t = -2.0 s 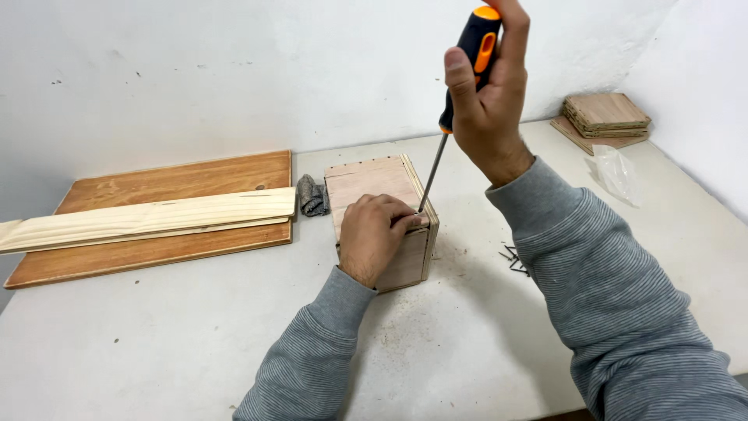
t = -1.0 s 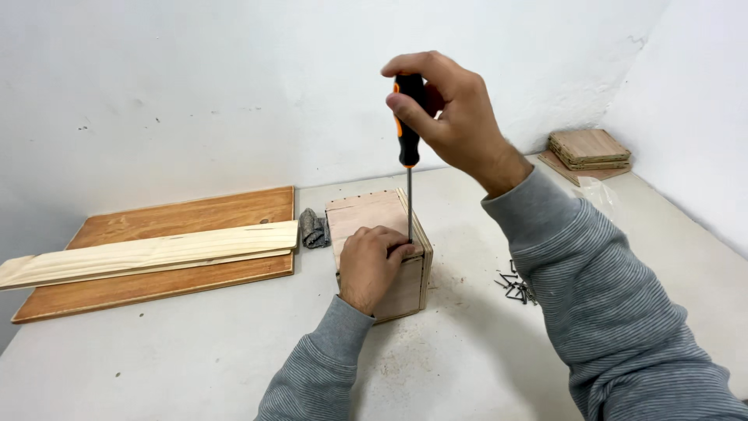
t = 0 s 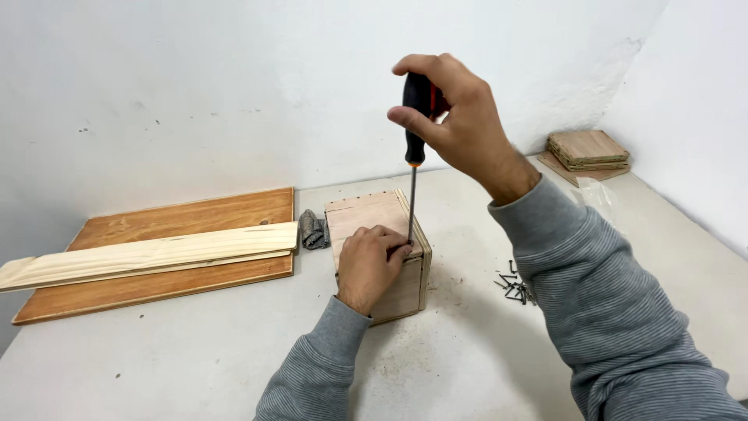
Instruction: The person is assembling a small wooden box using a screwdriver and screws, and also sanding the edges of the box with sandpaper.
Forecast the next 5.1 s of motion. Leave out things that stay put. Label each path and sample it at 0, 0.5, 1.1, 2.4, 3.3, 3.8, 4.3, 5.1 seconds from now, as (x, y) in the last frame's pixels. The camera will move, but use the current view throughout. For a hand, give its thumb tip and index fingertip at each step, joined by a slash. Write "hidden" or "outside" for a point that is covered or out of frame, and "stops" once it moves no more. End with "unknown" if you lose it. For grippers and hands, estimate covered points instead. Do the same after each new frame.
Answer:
left hand: (407, 246)/(408, 244) (407, 245)/(407, 244) (407, 248)/(408, 242) (406, 267)/(405, 243) stops
right hand: (390, 112)/(396, 75) (406, 108)/(399, 73) (394, 119)/(396, 72) (385, 108)/(390, 81) (385, 119)/(391, 82) (401, 114)/(375, 83) (385, 117)/(391, 85) (393, 107)/(376, 76)

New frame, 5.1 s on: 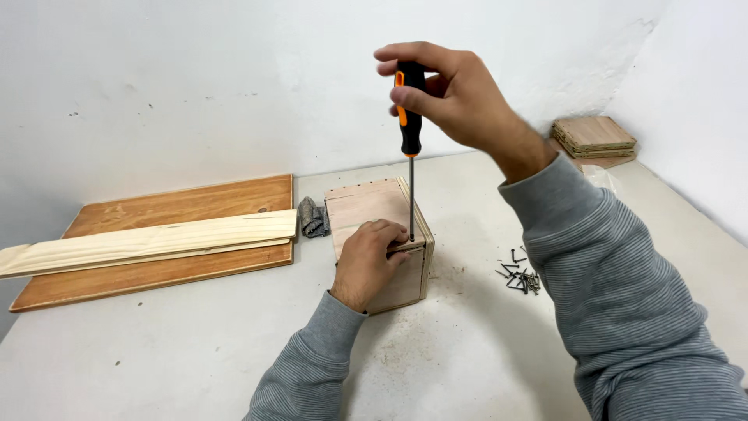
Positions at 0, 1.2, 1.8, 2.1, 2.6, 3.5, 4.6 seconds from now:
black and orange screwdriver: (411, 144) (417, 141) (419, 143) (412, 152) (410, 153) (448, 148) (465, 251)
left hand: (408, 257)/(404, 240) (406, 251)/(410, 235) (406, 253)/(407, 235) (407, 252)/(409, 234) (405, 252)/(409, 236) (407, 253)/(409, 237) (384, 258)/(372, 243)
right hand: (396, 92)/(378, 58) (394, 90)/(398, 63) (403, 88)/(401, 68) (405, 114)/(375, 77) (410, 105)/(385, 71) (436, 86)/(457, 70) (468, 250)/(478, 247)

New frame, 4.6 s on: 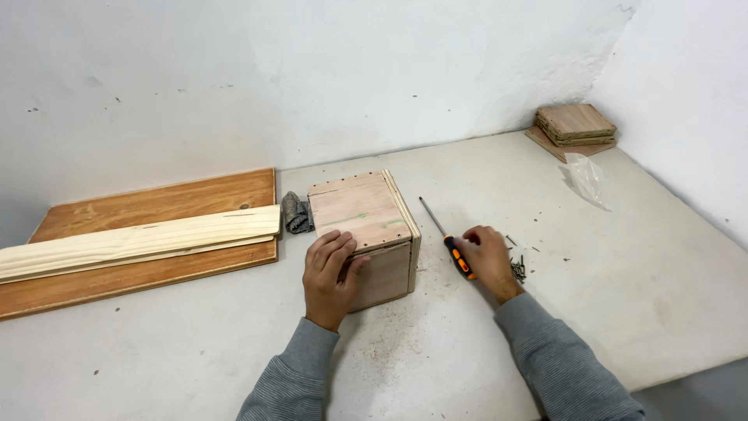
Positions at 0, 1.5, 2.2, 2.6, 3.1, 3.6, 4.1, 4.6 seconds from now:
black and orange screwdriver: (451, 244) hidden (427, 255) (427, 255) (427, 255) (438, 242) (446, 233) (481, 141)
left hand: (369, 256)/(356, 241) (372, 254)/(361, 242) (371, 254)/(360, 242) (371, 255)/(360, 243) (371, 254)/(360, 243) (371, 254)/(360, 243) (373, 250)/(357, 241) (384, 246)/(382, 238)
right hand: (454, 243)/(464, 240) (380, 231)/(380, 222) (369, 241)/(374, 232) (372, 237)/(379, 230) (375, 235)/(377, 233) (380, 235)/(383, 229) (454, 257)/(465, 243) (510, 76)/(511, 54)

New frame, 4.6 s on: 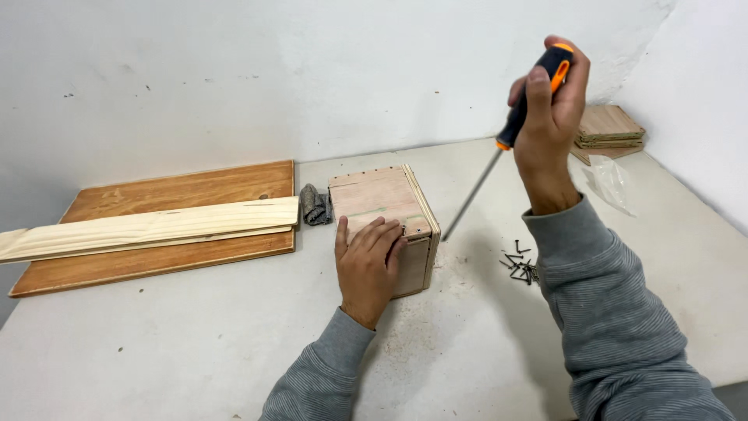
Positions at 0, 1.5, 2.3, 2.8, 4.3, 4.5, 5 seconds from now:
black and orange screwdriver: (510, 133) (418, 128) (412, 130) (413, 130) (410, 134) (420, 133) (413, 135)
left hand: (403, 237)/(402, 229) (401, 238)/(403, 232) (400, 239)/(401, 231) (400, 242)/(400, 232) (399, 252)/(369, 236) stops
right hand: (543, 68)/(545, 45) (410, 62)/(430, 15) (388, 70)/(393, 34) (401, 89)/(396, 30) (396, 89)/(388, 25) (400, 83)/(406, 46) (403, 86)/(390, 38)

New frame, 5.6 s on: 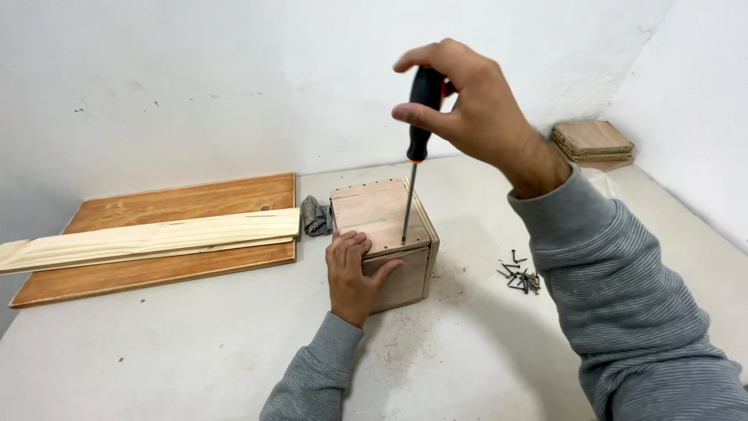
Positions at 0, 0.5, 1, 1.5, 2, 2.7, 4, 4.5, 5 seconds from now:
right hand: (395, 114)/(398, 71) (390, 113)/(403, 76) (396, 117)/(384, 67) (417, 119)/(383, 72) (415, 119)/(386, 63) (401, 100)/(399, 70) (389, 109)/(408, 86) (404, 100)/(421, 88) (396, 62)/(411, 90)

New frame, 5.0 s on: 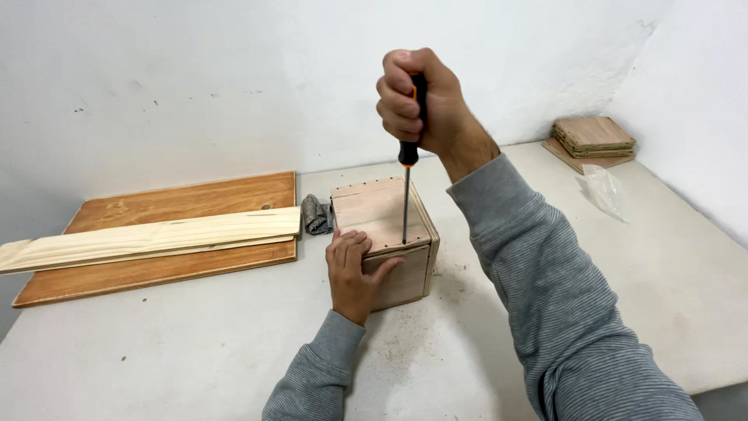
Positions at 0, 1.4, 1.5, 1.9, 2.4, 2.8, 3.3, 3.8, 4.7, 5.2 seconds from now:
black and orange screwdriver: (408, 153) (395, 158) (404, 154) (472, 208) (458, 244) (475, 247) stops
small black screw: hidden hidden hidden hidden hidden hidden hidden (508, 260) (380, 240) (381, 242)
left hand: (402, 259)/(371, 244) (401, 258)/(371, 244) (401, 258)/(371, 243) (398, 258)/(371, 242) (376, 258)/(370, 240) stops
right hand: (396, 60)/(411, 88) (388, 65)/(371, 97) (403, 91)/(386, 87) (451, 191)/(464, 170) (438, 239)/(449, 221) (519, 244)/(520, 247) (528, 251)/(529, 249) (509, 258)/(507, 253) (384, 238)/(379, 232) (378, 244)/(380, 232)

